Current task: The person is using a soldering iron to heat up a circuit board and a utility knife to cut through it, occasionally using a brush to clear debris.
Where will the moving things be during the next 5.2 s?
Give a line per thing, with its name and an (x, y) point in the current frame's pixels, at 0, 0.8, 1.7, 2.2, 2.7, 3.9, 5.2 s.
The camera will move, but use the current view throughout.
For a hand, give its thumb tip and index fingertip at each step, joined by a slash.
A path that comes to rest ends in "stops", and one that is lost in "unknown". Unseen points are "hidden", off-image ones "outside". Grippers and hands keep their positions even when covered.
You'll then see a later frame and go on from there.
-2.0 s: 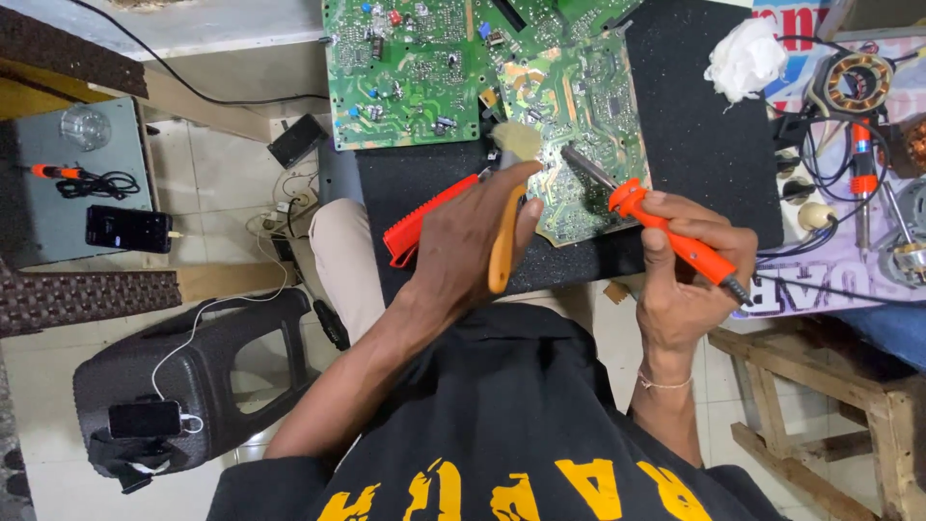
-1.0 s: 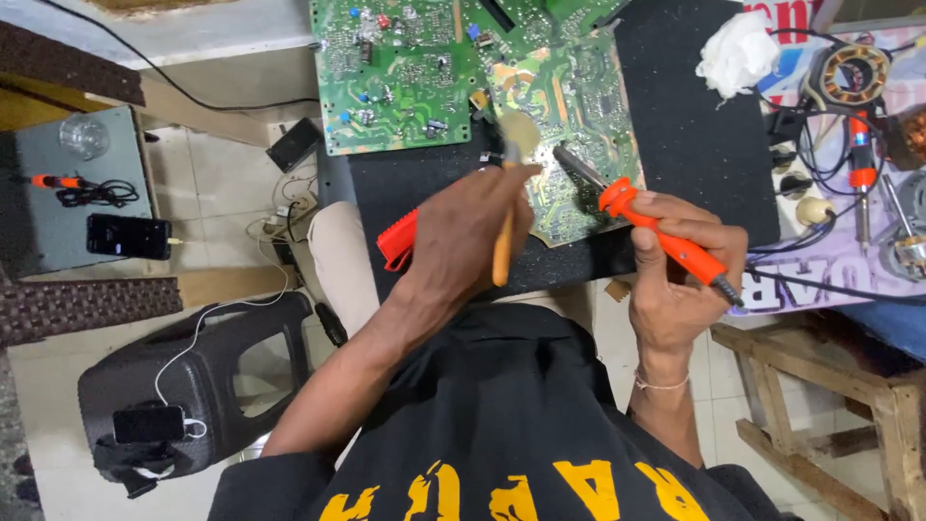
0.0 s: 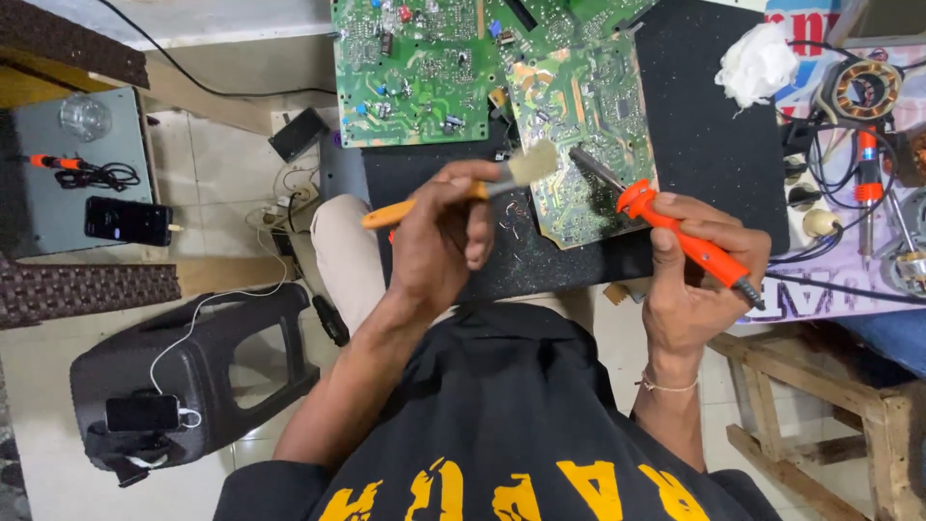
orange soldering iron: (664, 221) (661, 221) (658, 215) (616, 199) (615, 191) (615, 191) (600, 192)
brush with orange handle: (463, 190) (469, 186) (498, 228) (505, 238) stops
left hand: (465, 184)/(497, 174) (486, 180)/(511, 166) (513, 223)/(531, 212) (541, 245)/(524, 231) stops
right hand: (662, 228)/(694, 228) (658, 226)/(691, 226) (646, 220)/(679, 231) (604, 204)/(637, 207) (605, 197)/(635, 200) (605, 192)/(636, 196) (584, 192)/(612, 197)

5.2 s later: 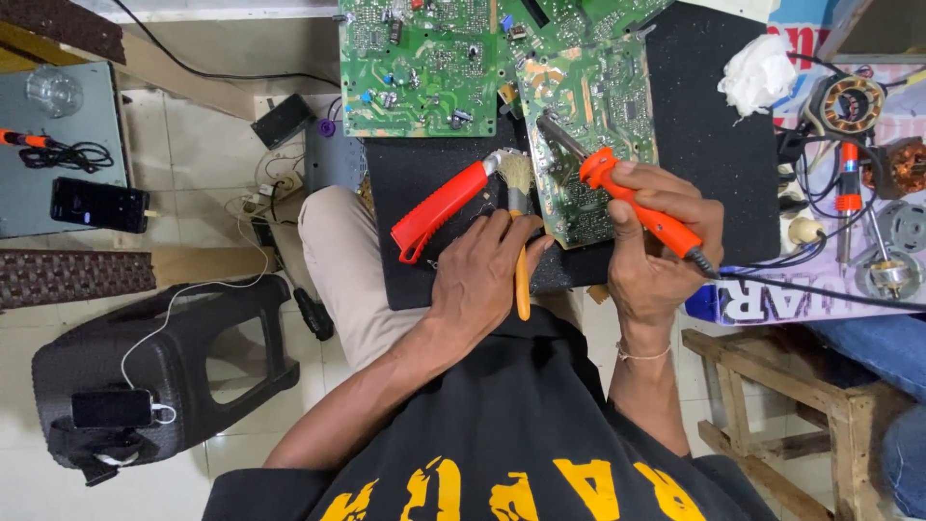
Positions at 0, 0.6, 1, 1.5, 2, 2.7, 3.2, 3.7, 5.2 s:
right hand: (608, 193)/(635, 199) (609, 198)/(641, 210) (598, 203)/(629, 214) (619, 208)/(654, 214) (613, 209)/(646, 217) (609, 207)/(643, 216) (615, 208)/(649, 217) (604, 203)/(634, 211) (594, 212)/(620, 217)

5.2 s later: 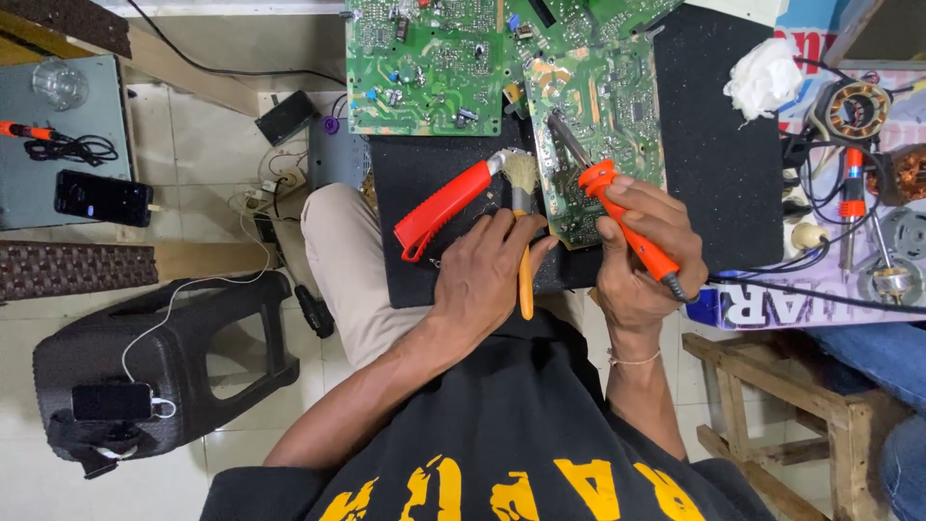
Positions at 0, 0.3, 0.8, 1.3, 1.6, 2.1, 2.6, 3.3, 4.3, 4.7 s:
orange soldering iron: (615, 204) (615, 204) (619, 207) (595, 210) (603, 218) (600, 216) (612, 221) (614, 211) (673, 241) (676, 242)
brush with orange handle: (524, 236) (524, 235) (524, 235) (522, 235) (525, 236) (525, 235) (524, 235) (525, 236) (551, 190) (556, 155)
left hand: (556, 244)/(541, 223) (556, 244)/(542, 225) (555, 244)/(542, 225) (553, 246)/(542, 223) (551, 246)/(542, 226) (554, 249)/(544, 224) (555, 247)/(544, 225) (553, 243)/(544, 225) (570, 186)/(579, 176) (564, 154)/(568, 148)
right hand: (596, 214)/(623, 219) (599, 211)/(626, 218) (600, 216)/(624, 223) (573, 221)/(588, 231) (582, 229)/(597, 241) (578, 231)/(594, 244) (593, 233)/(617, 242) (599, 221)/(624, 226) (655, 244)/(682, 252) (659, 241)/(684, 254)

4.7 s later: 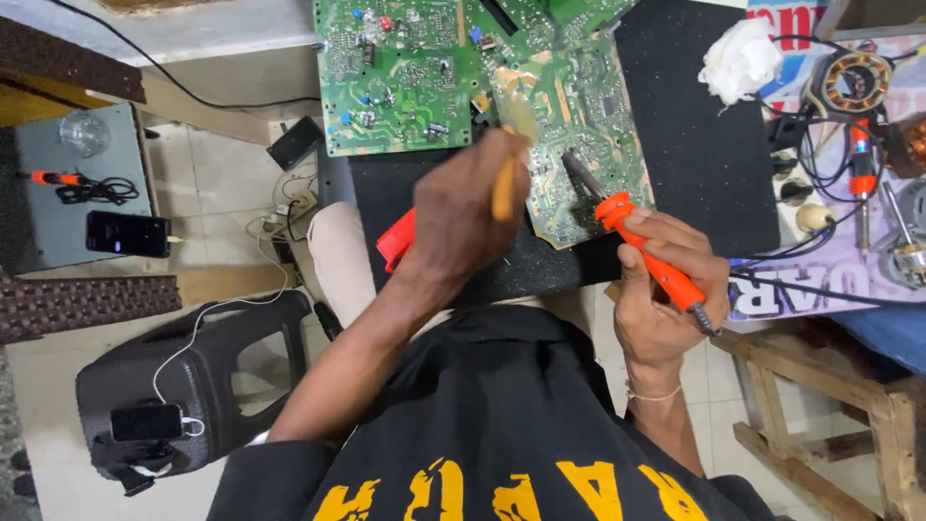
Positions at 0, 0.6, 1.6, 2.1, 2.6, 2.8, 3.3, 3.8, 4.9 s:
orange soldering iron: (635, 236) (629, 235) (609, 179) (556, 154) (556, 158) (560, 161) (557, 161) (557, 153) (555, 141)
brush with orange handle: (511, 159) (457, 158) (474, 235) stops
left hand: (519, 157)/(522, 151) (475, 154)/(481, 148) (494, 238)/(495, 222) (495, 237)/(494, 223) (496, 231)/(495, 220) (501, 234)/(499, 217) (500, 234)/(499, 219) (502, 236)/(498, 220) (494, 233)/(492, 224)
right hand: (618, 237)/(644, 248) (608, 239)/(634, 251) (612, 187)/(654, 184) (558, 163)/(595, 151) (556, 170)/(590, 163) (555, 167)/(589, 167) (551, 167)/(583, 167) (549, 148)/(585, 153) (551, 139)/(591, 131)

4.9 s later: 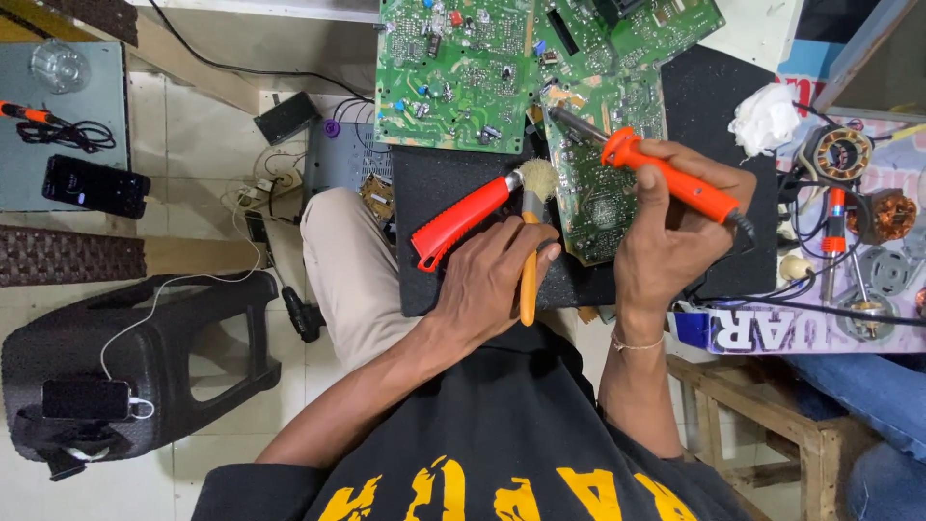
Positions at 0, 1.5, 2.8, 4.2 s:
orange soldering iron: (648, 166) (642, 181) (643, 183) (629, 189)
right hand: (649, 164)/(682, 162) (648, 185)/(669, 192) (643, 189)/(670, 193) (613, 187)/(625, 207)

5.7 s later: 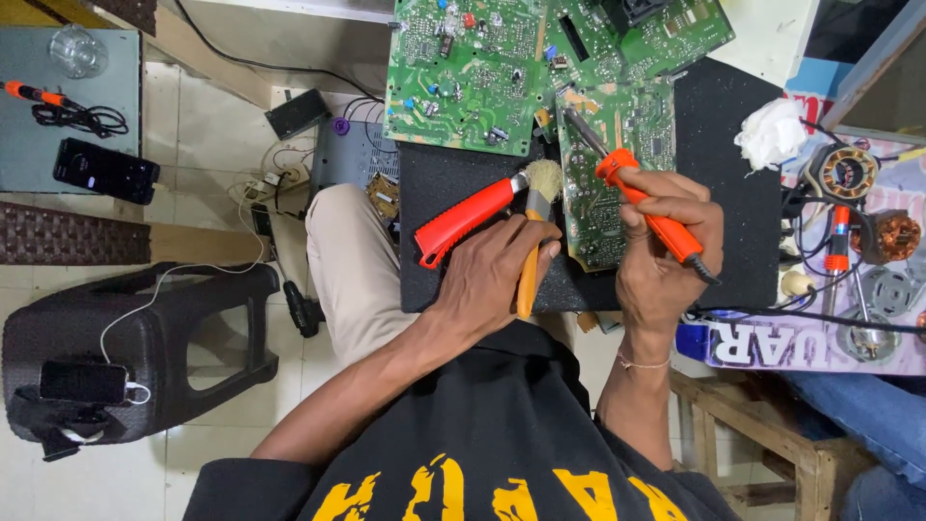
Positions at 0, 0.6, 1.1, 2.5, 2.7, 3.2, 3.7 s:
orange soldering iron: (638, 192) (631, 191) (633, 195) (648, 184) (654, 182) (659, 174) (647, 195)
right hand: (619, 198)/(638, 208) (613, 201)/(631, 210) (614, 206)/(632, 214) (636, 179)/(662, 194) (649, 170)/(672, 184) (663, 160)/(687, 172) (645, 195)/(668, 206)

